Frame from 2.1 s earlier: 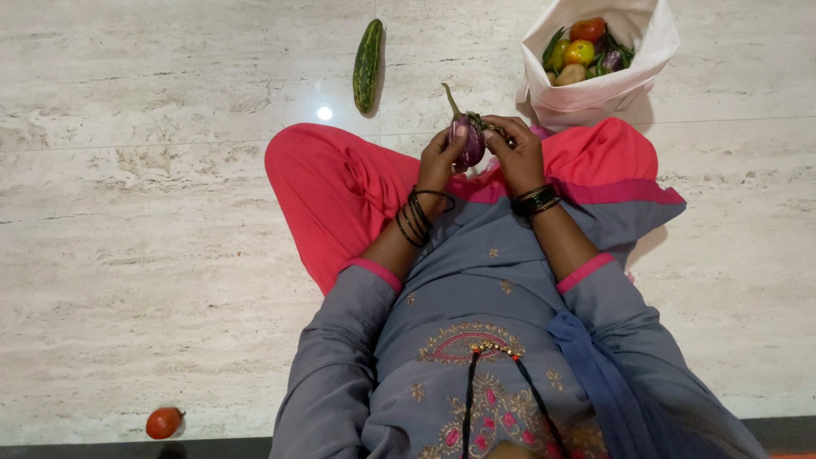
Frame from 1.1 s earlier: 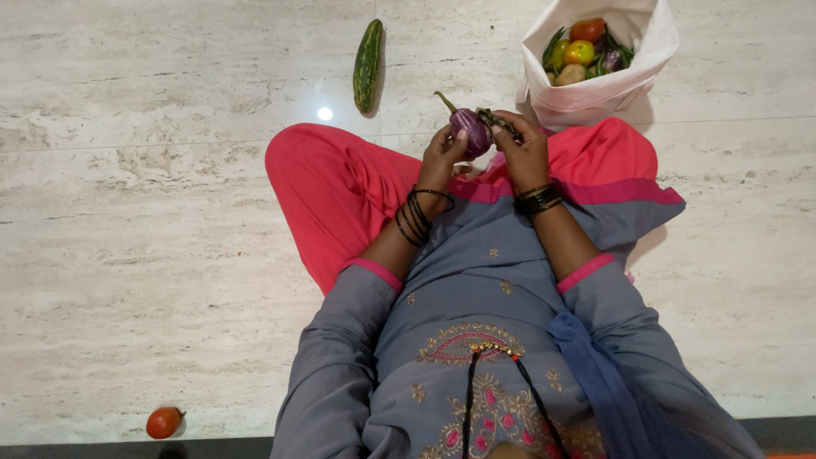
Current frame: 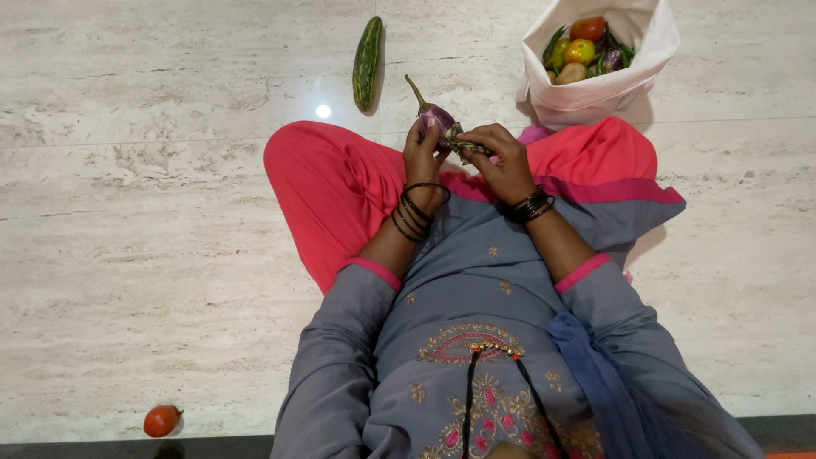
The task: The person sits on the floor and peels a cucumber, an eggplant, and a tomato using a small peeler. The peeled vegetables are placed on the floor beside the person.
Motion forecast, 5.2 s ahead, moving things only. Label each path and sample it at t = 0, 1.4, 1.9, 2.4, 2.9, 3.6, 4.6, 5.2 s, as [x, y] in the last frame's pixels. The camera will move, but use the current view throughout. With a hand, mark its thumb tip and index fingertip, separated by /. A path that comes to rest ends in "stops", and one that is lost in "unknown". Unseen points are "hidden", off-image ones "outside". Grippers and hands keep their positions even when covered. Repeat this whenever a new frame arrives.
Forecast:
purple eggplant with long stem: [436, 125] [433, 124] [473, 134] [443, 125] [456, 133] [454, 130] [447, 127] [435, 125]
small green patterned cloth: [463, 143] [460, 145] [497, 122] [470, 135] [472, 125] [473, 123] [469, 128] [458, 141]
left hand: [432, 120]/[436, 114] [427, 115]/[432, 111] [467, 129]/[467, 123] [440, 121]/[440, 117] [453, 127]/[449, 118] [447, 123]/[442, 116] [442, 119]/[447, 117] [433, 116]/[437, 114]
right hand: [470, 154]/[463, 137] [467, 156]/[460, 139] [498, 126]/[498, 112] [479, 146]/[471, 129] [477, 137]/[474, 117] [481, 134]/[476, 118] [476, 137]/[472, 125] [466, 152]/[462, 137]

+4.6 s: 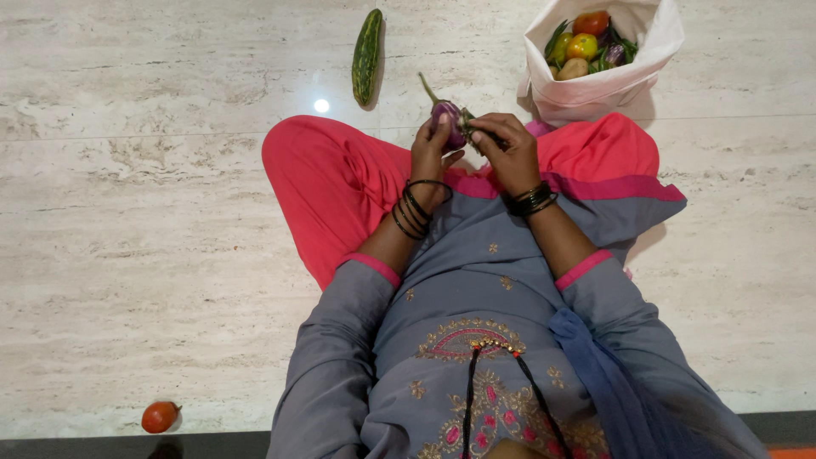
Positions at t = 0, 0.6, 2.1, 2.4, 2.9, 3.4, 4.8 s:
purple eggplant with long stem: [447, 125] [435, 123] [456, 130] [459, 131] [467, 133] [439, 124] [437, 121]
small green patterned cloth: [469, 126] [458, 139] [476, 131] [477, 130] [485, 126] [462, 139] [458, 144]
left hand: [442, 117]/[447, 115] [433, 114]/[437, 112] [453, 120]/[457, 116] [454, 125]/[453, 112] [459, 123]/[464, 119] [436, 115]/[446, 112] [432, 113]/[438, 107]
right hand: [476, 135]/[472, 123] [466, 150]/[463, 135] [482, 134]/[480, 121] [484, 131]/[481, 119] [489, 126]/[486, 115] [468, 144]/[466, 129] [465, 151]/[462, 136]

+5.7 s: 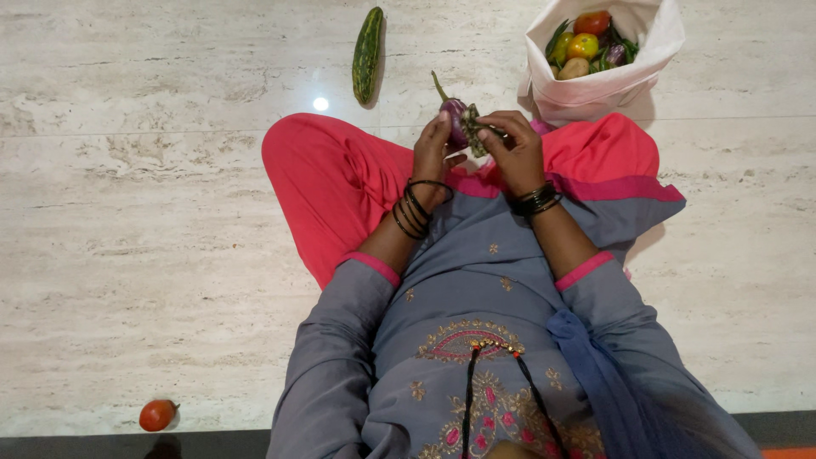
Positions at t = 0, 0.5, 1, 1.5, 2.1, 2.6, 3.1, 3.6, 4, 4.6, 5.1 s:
purple eggplant with long stem: [455, 124] [434, 116] [468, 129] [456, 127] [436, 118] [447, 124] [472, 133] [450, 123] [442, 118] [461, 128] [467, 128]
small green patterned cloth: [476, 130] [459, 140] [484, 120] [472, 125] [454, 135] [468, 128] [486, 118] [467, 128] [464, 130] [479, 123] [485, 122]
left hand: [443, 114]/[456, 113] [428, 112]/[427, 103] [462, 124]/[458, 111] [450, 118]/[459, 115] [429, 112]/[438, 107] [437, 116]/[446, 111] [459, 120]/[468, 120] [438, 113]/[450, 111] [432, 115]/[440, 109] [449, 118]/[451, 111] [459, 119]/[465, 122]
right hand: [481, 134]/[481, 121] [467, 146]/[464, 133] [491, 122]/[487, 111] [483, 132]/[480, 117] [464, 150]/[460, 132] [477, 134]/[474, 118] [493, 122]/[490, 109] [478, 135]/[475, 119] [475, 136]/[471, 121] [487, 127]/[482, 113] [492, 126]/[488, 113]

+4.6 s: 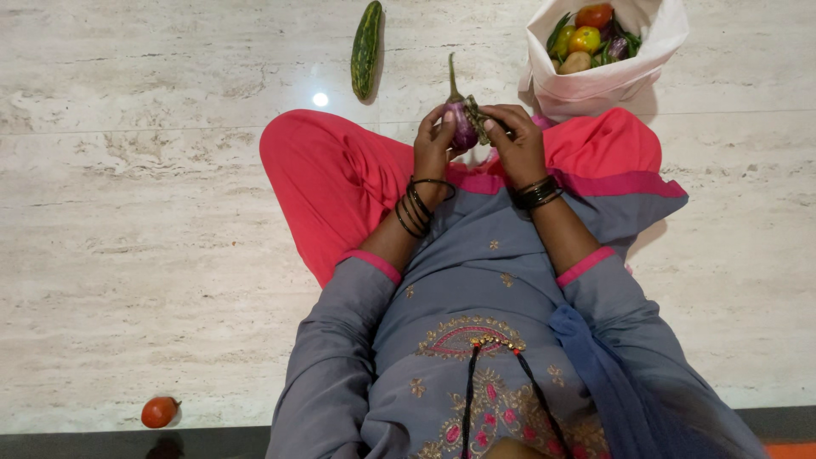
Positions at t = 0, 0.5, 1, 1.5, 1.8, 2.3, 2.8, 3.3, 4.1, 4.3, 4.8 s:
purple eggplant with long stem: [460, 125] [467, 125] [431, 117] [461, 126] [451, 129] [435, 123] [466, 125] [472, 128] [469, 128] [453, 123] [469, 129]
small green patterned cloth: [478, 120] [484, 119] [454, 136] [478, 121] [467, 129] [459, 133] [484, 118] [488, 116] [487, 119] [471, 124] [486, 116]
left hand: [448, 114]/[451, 107] [458, 116]/[465, 119] [429, 111]/[436, 107] [452, 117]/[455, 110] [444, 111]/[455, 114] [428, 110]/[441, 106] [451, 115]/[459, 106] [463, 120]/[465, 115] [463, 120]/[465, 113] [448, 116]/[449, 106] [463, 116]/[468, 110]
right hand: [486, 124]/[482, 110] [491, 123]/[488, 110] [469, 143]/[460, 128] [489, 126]/[484, 112] [480, 136]/[472, 122] [473, 140]/[465, 126] [492, 121]/[487, 108] [495, 120]/[491, 106] [493, 121]/[489, 109] [482, 128]/[478, 114] [493, 121]/[489, 110]

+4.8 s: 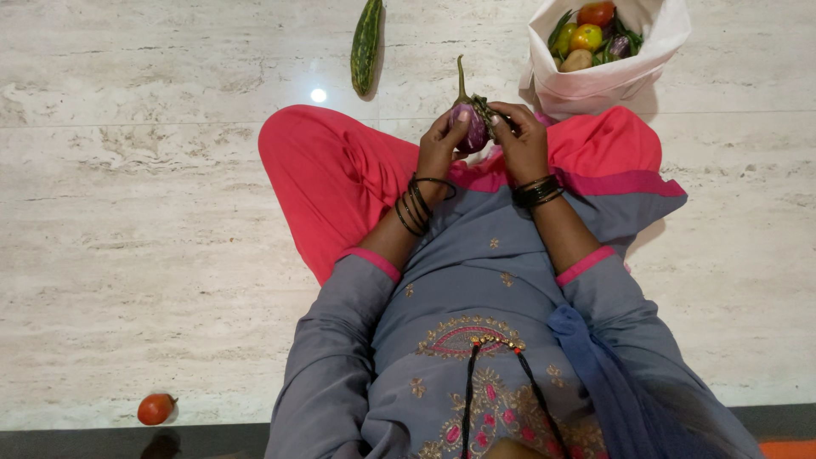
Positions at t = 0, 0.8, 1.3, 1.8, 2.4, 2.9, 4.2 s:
purple eggplant with long stem: [468, 126] [460, 122] [451, 121] [431, 114] [446, 115] [475, 110] [445, 55]
small green patterned cloth: [485, 113] [475, 110] [471, 116] [454, 120] [461, 123] [487, 114] [586, 56]
left hand: [461, 113]/[467, 107] [455, 114]/[454, 102] [446, 111]/[453, 106] [432, 107]/[436, 99] [442, 114]/[440, 100] [453, 115]/[462, 104] [455, 87]/[431, 47]
right hand: [492, 119]/[488, 107] [486, 119]/[482, 105] [481, 121]/[478, 107] [466, 131]/[462, 115] [470, 130]/[468, 112] [494, 117]/[490, 101] [571, 67]/[620, 28]

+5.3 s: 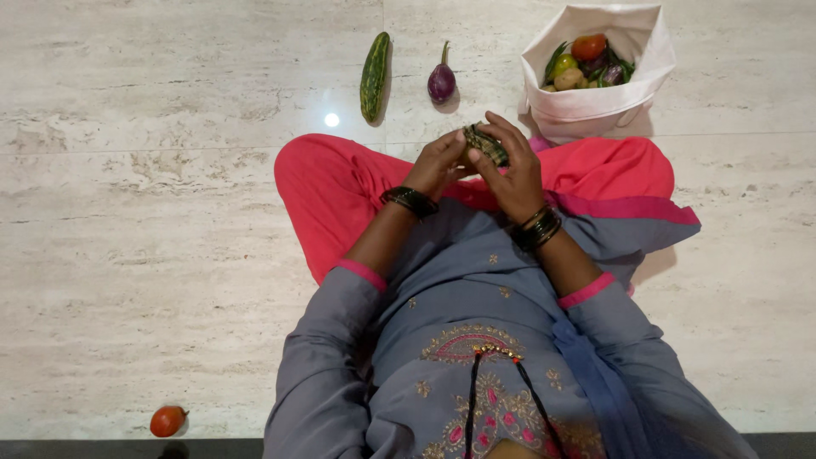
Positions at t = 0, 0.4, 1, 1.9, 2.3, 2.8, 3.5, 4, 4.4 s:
small green patterned cloth: [486, 143] [464, 156] [459, 164] [475, 151] [463, 164] [473, 155] [471, 154] [479, 159] [465, 162]
yellow-orange tomato: hidden [448, 151] [449, 154] [462, 165] [441, 150] [450, 153] [452, 157] [465, 167] [446, 157]
left hand: [461, 134]/[477, 131] [441, 148]/[449, 134] [439, 149]/[448, 145] [458, 159]/[460, 152] [437, 149]/[436, 137] [447, 154]/[445, 143] [446, 157]/[446, 143] [461, 163]/[459, 153] [436, 150]/[444, 141]
right hand: [475, 154]/[483, 127] [467, 165]/[464, 146] [466, 174]/[461, 157] [480, 157]/[475, 145] [465, 171]/[466, 150] [474, 166]/[473, 149] [474, 166]/[472, 147] [493, 153]/[478, 148] [470, 169]/[470, 150]

